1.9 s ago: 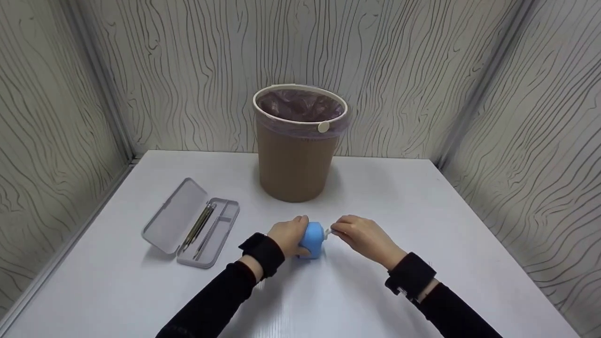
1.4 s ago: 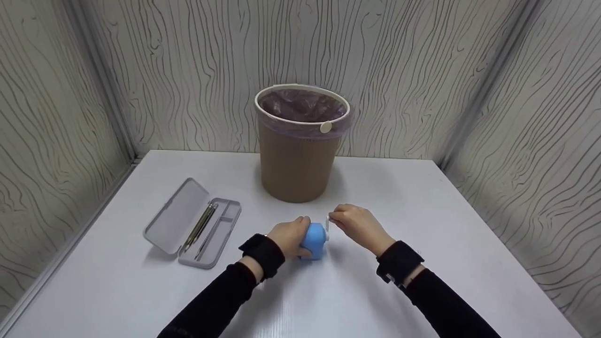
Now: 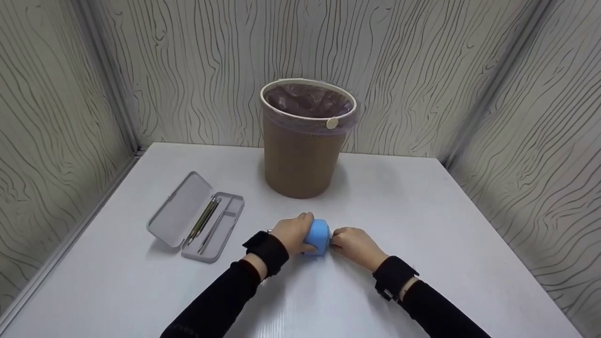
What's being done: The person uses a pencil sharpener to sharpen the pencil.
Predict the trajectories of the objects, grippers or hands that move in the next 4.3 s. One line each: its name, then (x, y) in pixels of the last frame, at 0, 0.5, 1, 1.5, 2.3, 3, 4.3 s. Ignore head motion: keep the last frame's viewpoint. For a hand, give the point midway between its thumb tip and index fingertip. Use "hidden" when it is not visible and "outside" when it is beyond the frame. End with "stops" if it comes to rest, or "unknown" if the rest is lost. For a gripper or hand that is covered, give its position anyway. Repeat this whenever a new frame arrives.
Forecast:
right hand: (339, 253) (341, 259) (343, 261) (346, 249) (342, 226) (339, 224) (339, 247)

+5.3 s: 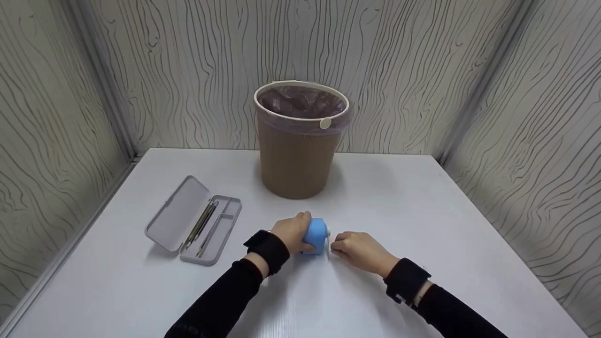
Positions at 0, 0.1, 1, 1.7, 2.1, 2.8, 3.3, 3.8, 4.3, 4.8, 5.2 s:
right hand: (341, 260) (342, 259) (343, 232) (337, 222) (335, 223) (335, 230) (338, 254) (342, 260) (344, 259) (346, 238) (343, 227)

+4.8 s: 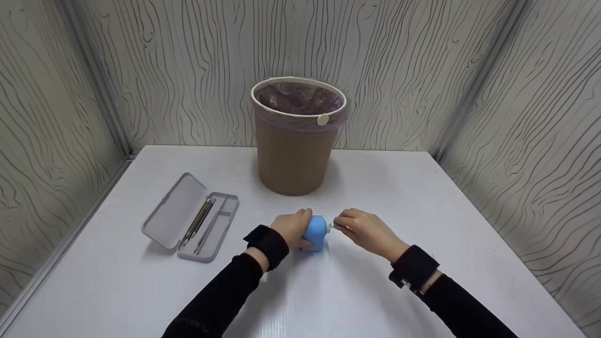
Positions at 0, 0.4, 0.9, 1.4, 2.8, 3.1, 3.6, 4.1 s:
right hand: (343, 234) (340, 223) (336, 217) (335, 224) (341, 257) (342, 255) (343, 232) (342, 229)

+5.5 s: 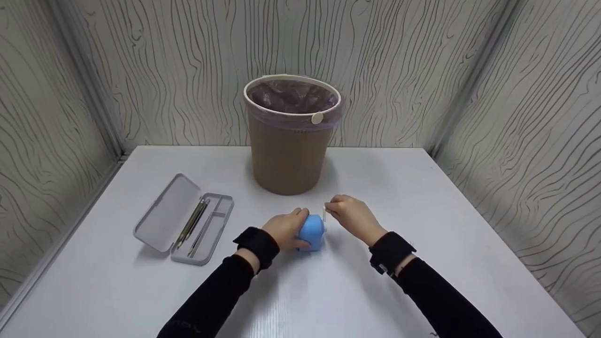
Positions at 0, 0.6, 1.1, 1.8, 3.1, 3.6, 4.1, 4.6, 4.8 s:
right hand: (333, 218) (333, 234) (333, 245) (338, 256) (341, 236) (338, 224) (331, 223) (333, 235) (335, 240)

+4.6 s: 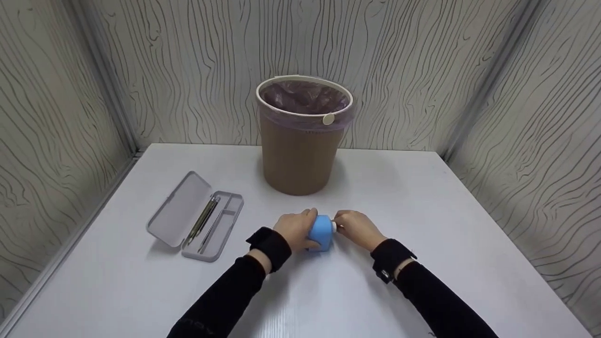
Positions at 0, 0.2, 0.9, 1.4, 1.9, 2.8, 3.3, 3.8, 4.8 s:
right hand: (341, 237) (343, 242) (348, 257) (351, 250) (350, 234) (340, 225) (340, 234) (342, 248) (349, 253)

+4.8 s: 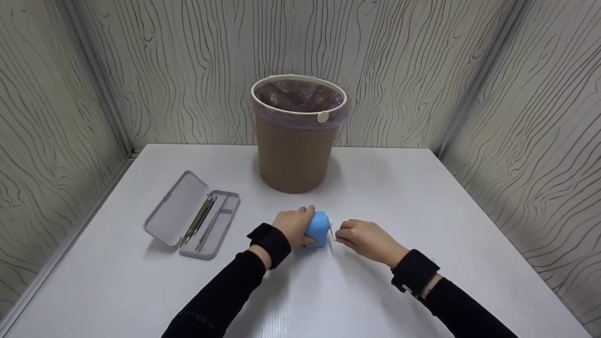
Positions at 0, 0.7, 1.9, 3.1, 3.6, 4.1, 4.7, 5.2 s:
right hand: (345, 248) (346, 240) (339, 218) (345, 252) (348, 249) (349, 241) (345, 218) (341, 216)

